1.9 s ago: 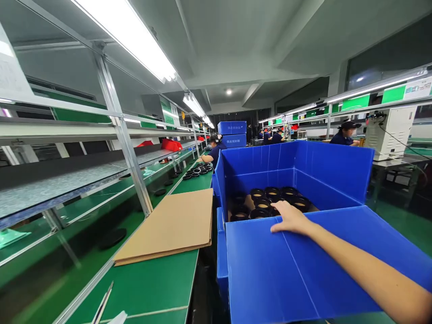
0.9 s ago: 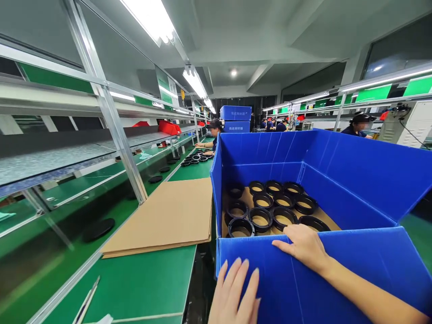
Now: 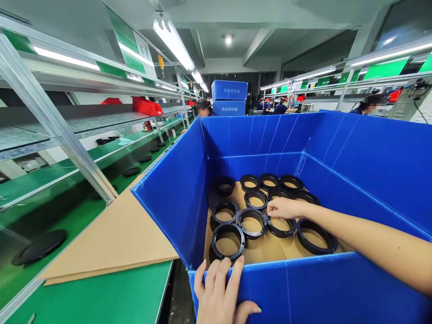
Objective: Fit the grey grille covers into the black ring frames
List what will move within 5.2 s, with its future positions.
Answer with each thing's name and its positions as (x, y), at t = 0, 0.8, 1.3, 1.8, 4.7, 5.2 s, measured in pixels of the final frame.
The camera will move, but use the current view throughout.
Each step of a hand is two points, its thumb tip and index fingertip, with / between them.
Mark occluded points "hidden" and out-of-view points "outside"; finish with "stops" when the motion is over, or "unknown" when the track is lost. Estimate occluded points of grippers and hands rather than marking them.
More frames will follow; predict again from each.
large blue corrugated plastic box: (283, 221) (278, 217) (277, 216) (275, 212) (308, 238) (283, 225)
black ring frame: (281, 223) (281, 221) (268, 251) (266, 252) hidden hidden
left hand: (260, 300)/(240, 260) (258, 293)/(240, 257) (260, 294)/(241, 256) (258, 287)/(241, 254) unknown
right hand: (273, 217)/(273, 219) (287, 238)/(289, 234) (261, 241)/(253, 237) (260, 253)/(223, 225) (288, 260)/(287, 257) (293, 205)/(290, 210)

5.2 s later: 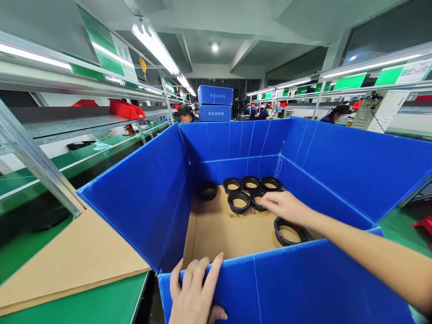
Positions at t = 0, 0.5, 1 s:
large blue corrugated plastic box: (257, 225) (256, 215) (262, 210)
black ring frame: (290, 233) (290, 233) (279, 218)
left hand: (214, 300)/(219, 257) (212, 287)/(219, 257) (216, 297)/(218, 258)
right hand: (265, 205)/(264, 210) (283, 224)/(264, 197) (272, 214)/(264, 210)

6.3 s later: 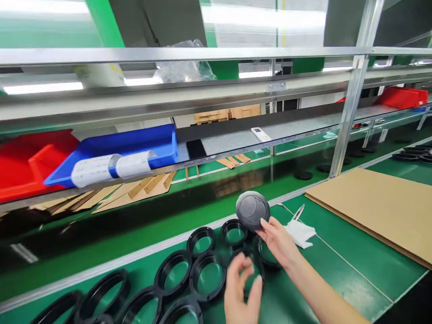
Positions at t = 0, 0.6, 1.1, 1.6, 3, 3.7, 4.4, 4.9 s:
round grey grille cover: (252, 211) (242, 267) (245, 268) (240, 267) (252, 276) (251, 275) (279, 241) (279, 253)
left hand: (256, 282)/(242, 253) (211, 265)/(238, 248) (214, 262)/(246, 252) (210, 269)/(248, 255) (222, 258)/(248, 247) (221, 256)/(248, 249) (261, 271)/(278, 275) (294, 319)/(293, 309)
right hand: (262, 219)/(264, 224) (263, 267)/(252, 291) (261, 293)/(249, 279) (238, 302)/(227, 284) (277, 256)/(262, 257) (278, 257)/(263, 258) (271, 258)/(271, 225) (272, 271)/(269, 236)

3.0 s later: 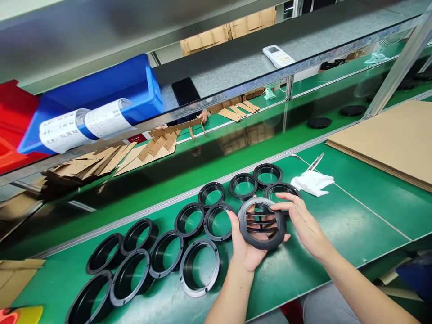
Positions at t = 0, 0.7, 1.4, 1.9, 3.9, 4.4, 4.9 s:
round grey grille cover: (261, 223) (260, 222) (287, 191) (284, 201) (302, 209) stops
round grey grille cover: hidden hidden hidden hidden (249, 169) (255, 226) (262, 225)
left hand: (230, 211)/(257, 200) (229, 209)/(257, 203) (271, 221)/(288, 222) (302, 255)/(301, 246) unknown
right hand: (290, 208)/(272, 208) (291, 209)/(274, 209) (281, 207)/(284, 177) (280, 216)/(279, 187) (266, 170)/(270, 170) (283, 240)/(274, 235) (272, 246)/(267, 223)

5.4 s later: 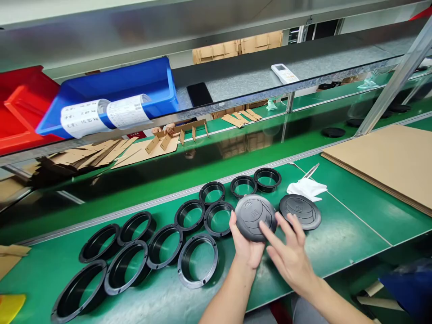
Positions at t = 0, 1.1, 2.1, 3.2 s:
round grey grille cover: (255, 218) (260, 222) (265, 226) hidden
left hand: (234, 212)/(255, 205) (238, 208)/(256, 203) (245, 206)/(262, 201) (280, 199)/(285, 189)
right hand: (272, 242)/(262, 226) (289, 224)/(276, 214) (289, 208)/(271, 212) unknown

